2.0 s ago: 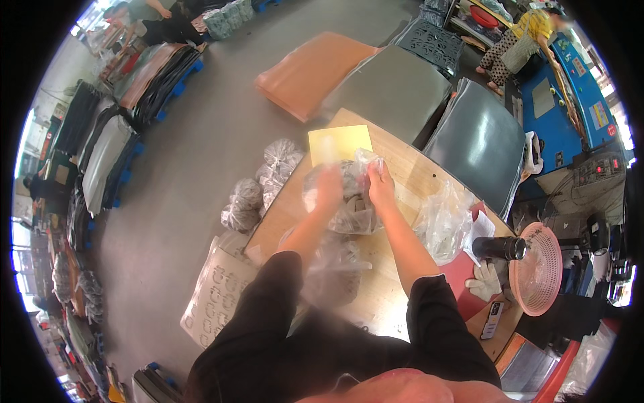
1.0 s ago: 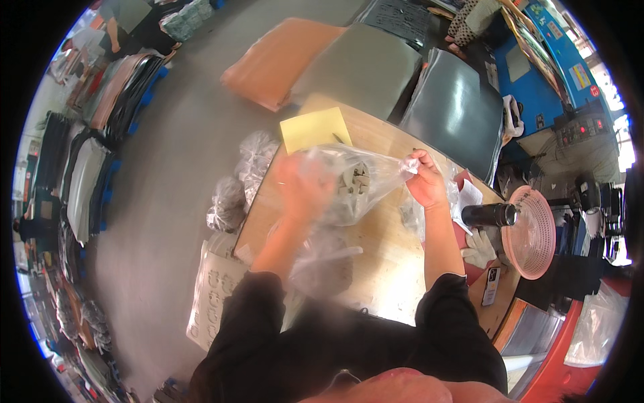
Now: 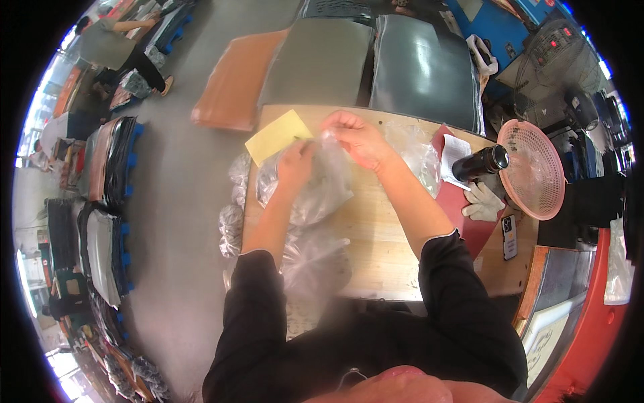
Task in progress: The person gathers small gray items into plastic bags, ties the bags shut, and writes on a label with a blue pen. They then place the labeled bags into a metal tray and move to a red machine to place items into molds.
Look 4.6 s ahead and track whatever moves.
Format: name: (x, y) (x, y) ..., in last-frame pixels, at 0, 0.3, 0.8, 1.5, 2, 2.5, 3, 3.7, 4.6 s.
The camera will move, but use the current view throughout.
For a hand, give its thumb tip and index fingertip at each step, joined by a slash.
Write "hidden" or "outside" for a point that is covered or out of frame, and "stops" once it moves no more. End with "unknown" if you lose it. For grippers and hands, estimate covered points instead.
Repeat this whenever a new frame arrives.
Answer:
left hand: (314, 147)/(310, 145) (308, 157)/(296, 145) (335, 171)/(336, 157) (274, 178)/(273, 169) (312, 171)/(306, 156) (304, 205)/(291, 177) (272, 176)/(279, 172) (301, 172)/(294, 165) (289, 176)/(290, 175)
right hand: (329, 131)/(322, 127) (325, 132)/(318, 126) (338, 133)/(333, 127) (305, 145)/(297, 141) (302, 183)/(294, 167) (316, 152)/(313, 164) (298, 156)/(296, 162) (287, 153)/(290, 161) (298, 171)/(300, 171)

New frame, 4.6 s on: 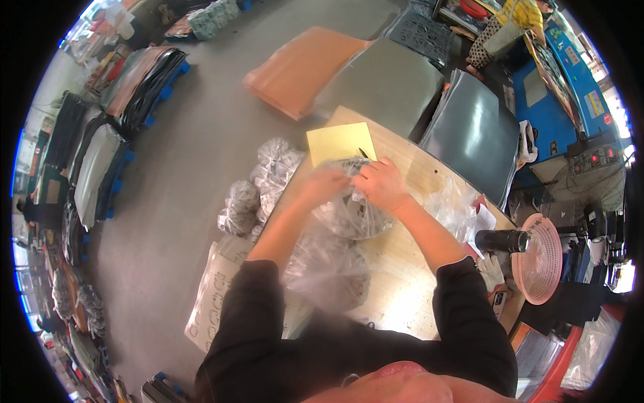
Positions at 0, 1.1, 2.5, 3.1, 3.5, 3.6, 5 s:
left hand: (345, 184)/(344, 184) (323, 188)/(320, 190) (352, 182)/(347, 174) (338, 203)/(336, 198) (335, 183)/(333, 174) (342, 184)/(341, 180) (308, 182)/(302, 179)
right hand: (363, 185)/(366, 186) (355, 205)/(362, 191) (372, 206)/(376, 206) (386, 229)/(390, 226) (386, 222)/(389, 219) (384, 222)/(388, 219) (396, 220)/(401, 222)

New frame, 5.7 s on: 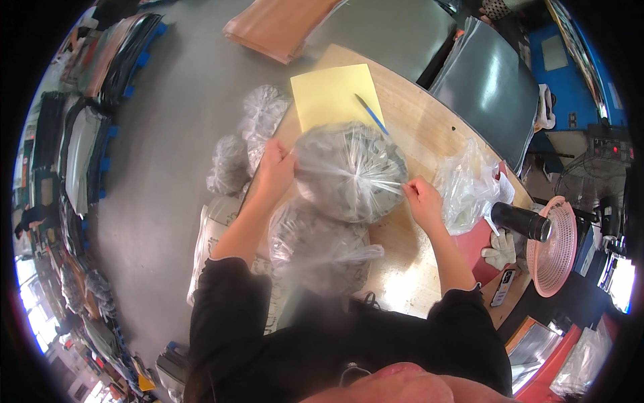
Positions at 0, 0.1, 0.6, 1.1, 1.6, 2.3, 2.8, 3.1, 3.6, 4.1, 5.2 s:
clear plastic bag of light gray pieces: (350, 172) (349, 170) (346, 164) (344, 167) (341, 165) (353, 171) (374, 182) (395, 205) (400, 211) (395, 212) (394, 213)
left hand: (293, 150)/(285, 151) (291, 150)/(285, 151) (293, 150)/(289, 147) (312, 177)/(301, 166) (301, 267)/(280, 251) (280, 261)/(284, 251) (328, 245)/(337, 237) (343, 245)/(350, 239) (358, 238)/(357, 234) (354, 229)/(345, 223) (317, 272)/(325, 266)
right hand: (404, 186)/(409, 187) (398, 185)/(403, 184) (355, 181)/(374, 171) (347, 174)/(341, 160) (356, 164)/(356, 161) (368, 174)/(366, 171) (398, 190)/(395, 195) (389, 228)/(392, 228) (349, 256)/(358, 236) (356, 237)/(360, 238) (369, 240)/(367, 238)

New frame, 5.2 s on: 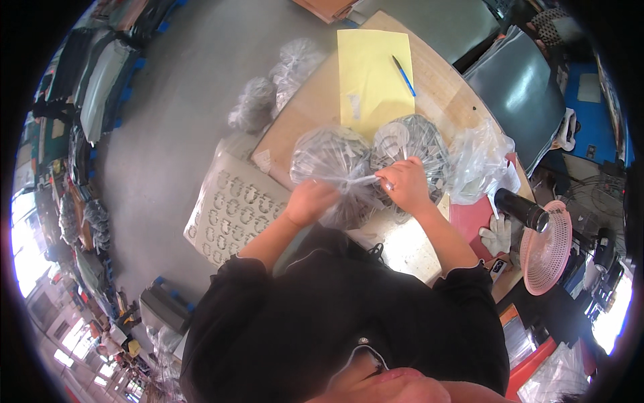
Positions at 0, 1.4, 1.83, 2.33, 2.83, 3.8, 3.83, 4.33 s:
left hand: (327, 201)/(337, 195) (360, 163)/(355, 162) (382, 161)/(389, 154) (362, 194)/(368, 189) (376, 171)/(384, 163) (375, 171)/(378, 166) (374, 171)/(376, 166) (364, 198)/(371, 189)
right hand: (382, 179)/(381, 177) (381, 185)/(383, 184) (380, 175)/(380, 173) (379, 178)/(382, 177) (379, 180)/(382, 177) (391, 180)/(385, 175) (393, 181)/(387, 176) (402, 207)/(414, 205)

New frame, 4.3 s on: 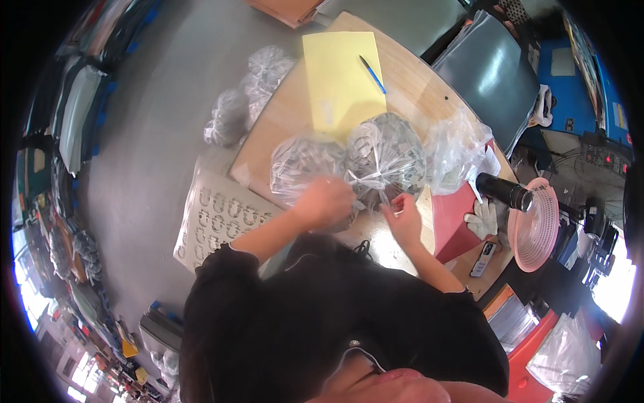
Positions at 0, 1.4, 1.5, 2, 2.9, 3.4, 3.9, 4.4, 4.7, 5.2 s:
clear plastic bag of light gray pieces: (385, 159) (399, 164) (401, 163) (385, 152) (385, 152) (393, 153) (392, 151) stops
clear plastic bag of darker gray-brown pieces: (313, 180) (330, 186) (334, 188) (331, 193) (335, 196) (341, 194) (337, 191) stops
left hand: (344, 201)/(351, 192) (343, 204)/(354, 204) (349, 204)/(363, 203) (374, 188)/(374, 186) (364, 173)/(371, 154) (362, 182)/(369, 172) (370, 188)/(378, 182) (360, 173)/(373, 166) (354, 181)/(358, 177) (353, 185)/(355, 174)
right hand: (384, 205)/(395, 201) (381, 172)/(372, 183) (373, 169)/(365, 181) (373, 198)/(365, 202) (363, 199)/(358, 203) (380, 180)/(374, 180) (356, 183)/(358, 173) (360, 178)/(360, 175) (361, 177)/(362, 177) (358, 185)/(363, 184)

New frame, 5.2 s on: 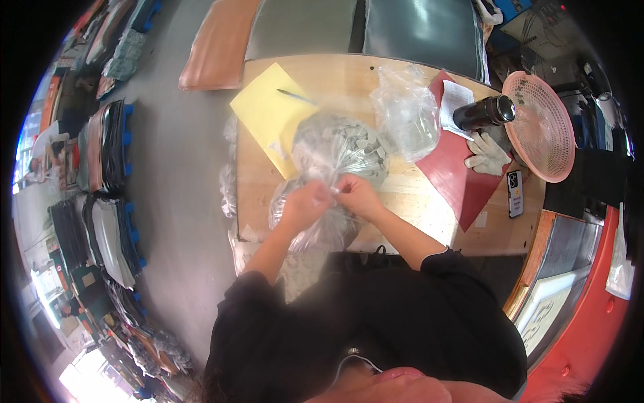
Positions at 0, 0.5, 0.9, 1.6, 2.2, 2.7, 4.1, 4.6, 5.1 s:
clear plastic bag of light gray pieces: (341, 152) (341, 152) (342, 152) (339, 154) (322, 170) (320, 163) (328, 162) (320, 162) (322, 159)
clear plastic bag of darker gray-brown pieces: (314, 214) (315, 213) (319, 214) (319, 214) (315, 224) (315, 227) (322, 226) stops
left hand: (326, 200)/(323, 190) (327, 184)/(332, 178) (329, 183)/(333, 177) (337, 177)/(322, 172) (304, 216)/(303, 213) (296, 206)/(294, 202) (279, 147)/(288, 149) (278, 153)/(288, 145) (277, 146)/(284, 143)
right hand: (333, 196)/(337, 193) (335, 188)/(336, 188) (340, 189)/(342, 190) (375, 148)/(384, 138) (352, 177)/(367, 160) (339, 192)/(360, 171) (348, 145)/(348, 138) (346, 182)/(350, 141) (355, 146)/(352, 136)

